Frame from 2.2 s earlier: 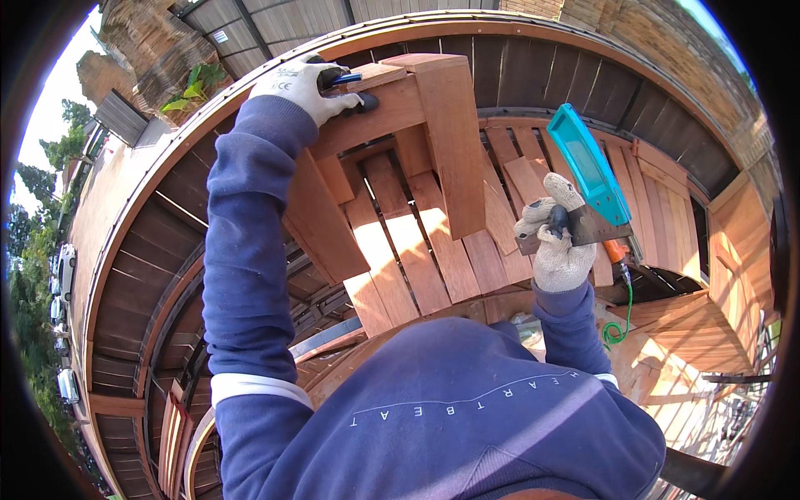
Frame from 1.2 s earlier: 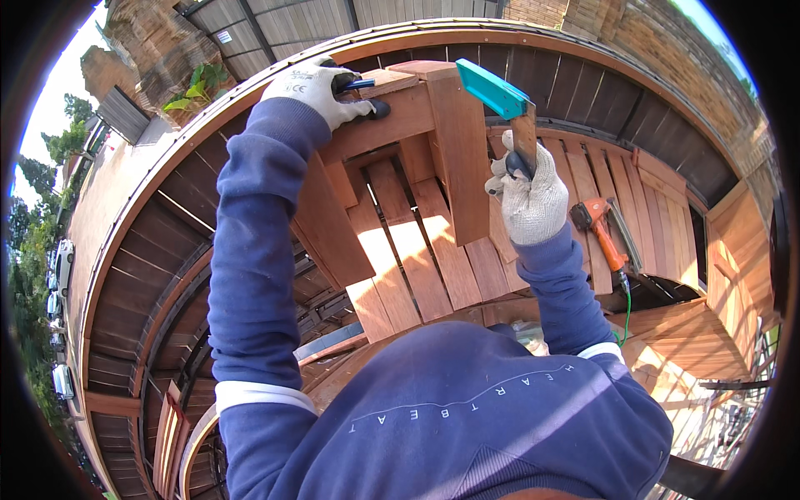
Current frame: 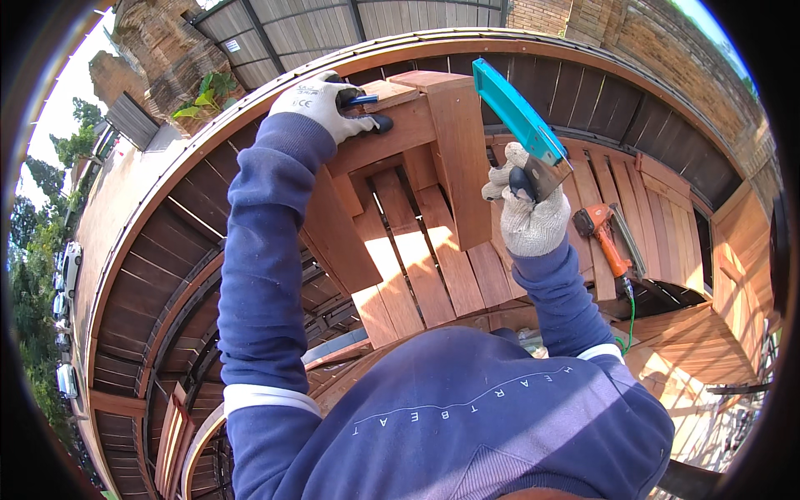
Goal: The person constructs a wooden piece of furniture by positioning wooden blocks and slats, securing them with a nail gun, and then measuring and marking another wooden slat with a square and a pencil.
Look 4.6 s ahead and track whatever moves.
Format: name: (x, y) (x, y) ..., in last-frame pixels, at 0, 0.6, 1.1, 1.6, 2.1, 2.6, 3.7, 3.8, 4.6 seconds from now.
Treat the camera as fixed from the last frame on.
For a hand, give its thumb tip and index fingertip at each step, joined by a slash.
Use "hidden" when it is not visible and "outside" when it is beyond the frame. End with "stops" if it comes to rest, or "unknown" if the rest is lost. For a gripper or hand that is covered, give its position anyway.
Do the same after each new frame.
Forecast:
slatted wooden stool: (390, 155) (390, 155) (396, 153) (393, 158) (399, 176) (373, 220) (318, 224) (318, 224) (371, 210)
try square with teal handle: (535, 144) (525, 129) (536, 138) (510, 128) (532, 208) (535, 221) hidden hidden hidden
blue pencil: (362, 100) (361, 99) (366, 100) (365, 105) (400, 165) (446, 274) (271, 258) (276, 245) (335, 189)
left hand: (372, 124)/(350, 100) (379, 123)/(353, 96) (380, 120)/(355, 96) (379, 125)/(356, 101) (408, 176)/(383, 151) (436, 271)/(415, 225) (269, 262)/(265, 244) (277, 245)/(271, 225) (349, 202)/(337, 179)
right hand: (512, 166)/(514, 138) (514, 166)/(511, 139) (526, 166)/(525, 144) (506, 177)/(507, 150) (539, 237)/(546, 218) (549, 246)/(556, 233) (349, 251)/(320, 209) (348, 250)/(320, 210) (413, 235)/(410, 201)

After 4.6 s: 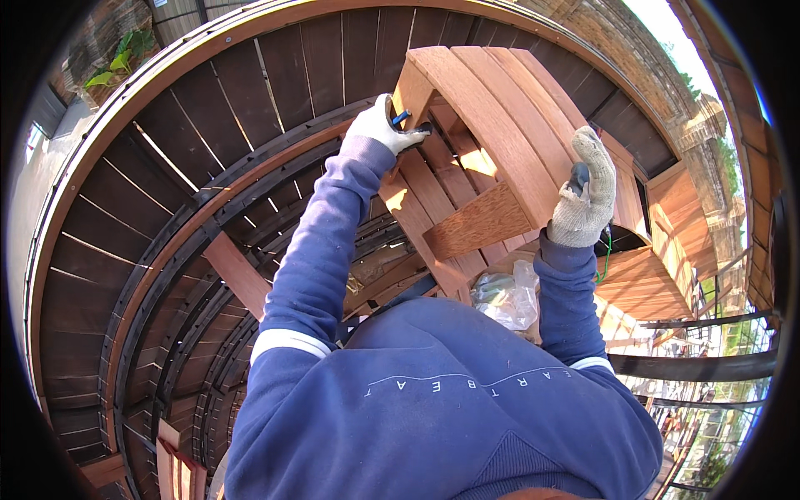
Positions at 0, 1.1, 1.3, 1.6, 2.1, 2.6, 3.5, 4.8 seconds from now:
slatted wooden stool: (494, 144) (490, 128) (492, 125) (487, 123) (483, 111) (479, 99) (475, 96) (500, 144)
blue pencil: (400, 119) (434, 238) (435, 236) (432, 226) (429, 212) (422, 192) (408, 183) hidden
left hand: (426, 134)/(396, 108) (467, 244)/(436, 202) (469, 243)/(439, 197) (465, 235)/(437, 195) (467, 217)/(438, 186) (456, 180)/(429, 159) (443, 171)/(420, 153) (425, 145)/(415, 147)
right hand: (578, 171)/(591, 146) (516, 193)/(533, 177) (516, 192)/(533, 176) (517, 187)/(534, 170) (514, 176)/(531, 151) (513, 157)/(534, 130) (511, 153)/(530, 127) (559, 146)/(544, 130)

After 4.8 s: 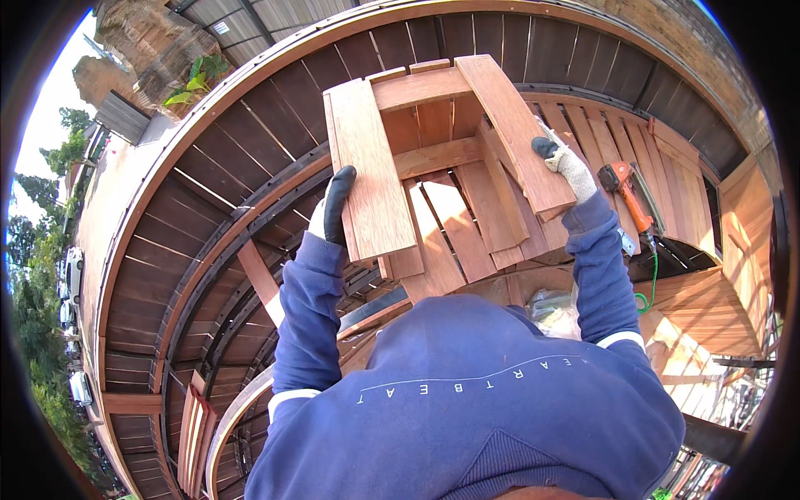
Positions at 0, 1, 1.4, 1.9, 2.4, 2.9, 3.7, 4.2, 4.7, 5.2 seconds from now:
slatted wooden stool: (440, 152) (442, 146) (448, 133) (437, 123) (445, 135) stops
blue pencil: hidden (337, 182) (411, 233) (389, 238) (403, 246) (364, 251) (432, 302) (476, 333) (506, 287) (562, 206)
left hand: (344, 170)/(365, 169) (364, 172)/(375, 168) (444, 249)/(392, 180) (425, 244)/(386, 190) (430, 250)/(397, 208) (370, 245)/(371, 230) (432, 307)/(439, 293) (474, 334)/(480, 323) (488, 287)/(492, 276) (442, 265)/(440, 259)
right hand: (536, 141)/(529, 124) (559, 153)/(535, 125) (562, 158)/(558, 114) (522, 172)/(536, 127) (517, 182)/(536, 145) (536, 202)/(559, 169) (446, 340)/(433, 321) (490, 362)/(479, 347) (530, 315)/(523, 306) (577, 226)/(578, 228)

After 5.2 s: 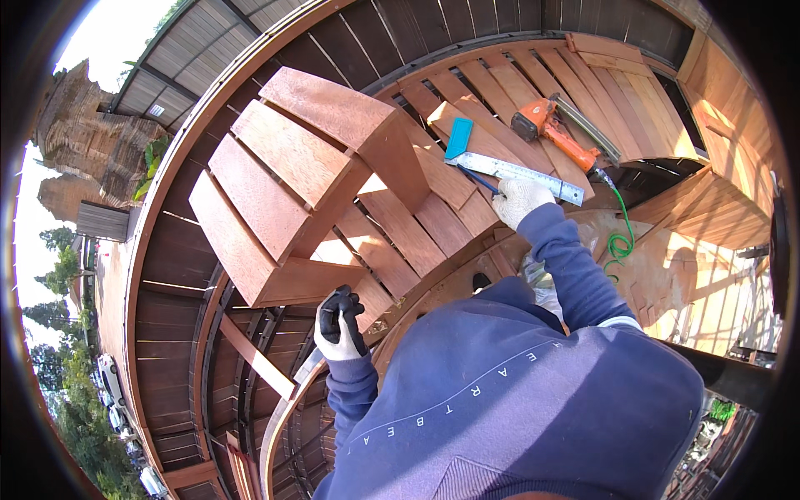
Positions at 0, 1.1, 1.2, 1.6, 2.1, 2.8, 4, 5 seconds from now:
slatted wooden stool: (306, 181) (306, 181) (306, 181) (298, 179) (299, 177) (302, 204) (324, 188) (324, 188)
blue pencil: (479, 180) (503, 139) stops
short wooden slat: (445, 179) (445, 179) (445, 179) (436, 177) (471, 177) (471, 177) (386, 204) (470, 174)
left hand: (345, 302)/(347, 294) (313, 314)/(276, 309) (312, 299)/(280, 290) (275, 301)/(273, 269) (225, 229)/(248, 199) (298, 228)/(291, 202) (338, 203)/(344, 192) (354, 234)/(360, 215)
right hand: (501, 195)/(506, 195) (467, 194)/(463, 158) (451, 207)/(444, 169) (447, 197)/(441, 160) (504, 185)/(490, 169) (511, 276)/(485, 183) (425, 173)/(404, 166) (462, 218)/(446, 188)

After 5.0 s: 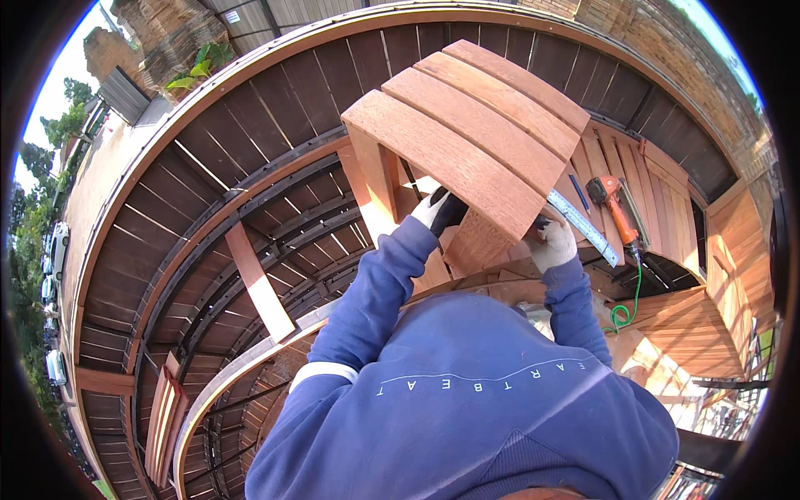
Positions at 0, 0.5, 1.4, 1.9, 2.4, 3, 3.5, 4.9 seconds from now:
slatted wooden stool: (465, 147) (475, 135) (418, 141) (441, 143) (454, 153) stops
short wooden slat: (557, 205) (589, 211) (575, 171) (575, 205) (472, 200) (458, 178) (455, 170) (446, 175)
left hand: (454, 202)/(460, 190) (497, 244)/(475, 195) (474, 65)/(451, 88) (469, 118)/(486, 128) (443, 197)/(442, 195) (417, 176)/(414, 176) (425, 170)/(420, 171) (429, 170)/(426, 172)
right hand: (544, 233)/(540, 205) (621, 257)/(611, 238) (599, 213)/(586, 202) (603, 223)/(591, 218) (536, 194)/(531, 185) (505, 187)/(502, 167) (512, 173)/(508, 159) (515, 174)/(510, 162)

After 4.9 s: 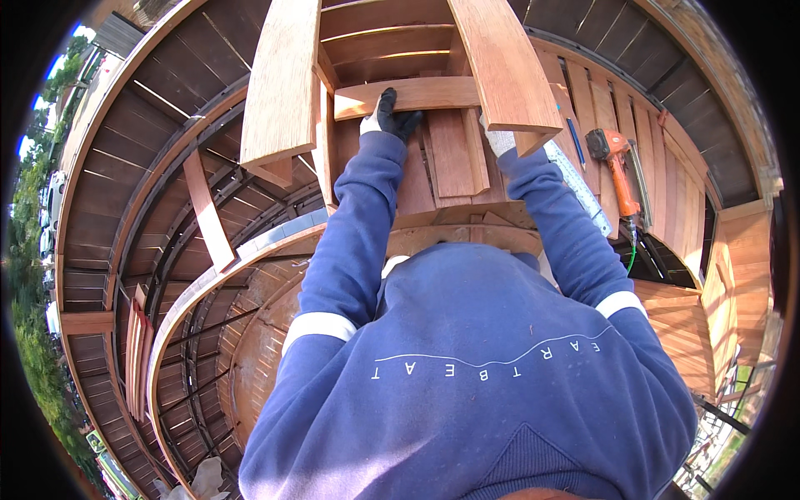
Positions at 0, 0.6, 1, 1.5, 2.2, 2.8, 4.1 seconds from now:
blue pencil: (576, 142) (575, 137) (567, 127) (564, 119) (560, 110) hidden (516, 88)
short wooden slat: (408, 96) (384, 102) (385, 100) (424, 96) (415, 95) (407, 98) (444, 94)
right hand: (496, 105)/(493, 91) (576, 147)/(581, 130) (574, 147)/(575, 139) (573, 125)/(574, 121) (573, 130)/(567, 119) (578, 125)/(572, 118) (557, 100)/(543, 87)

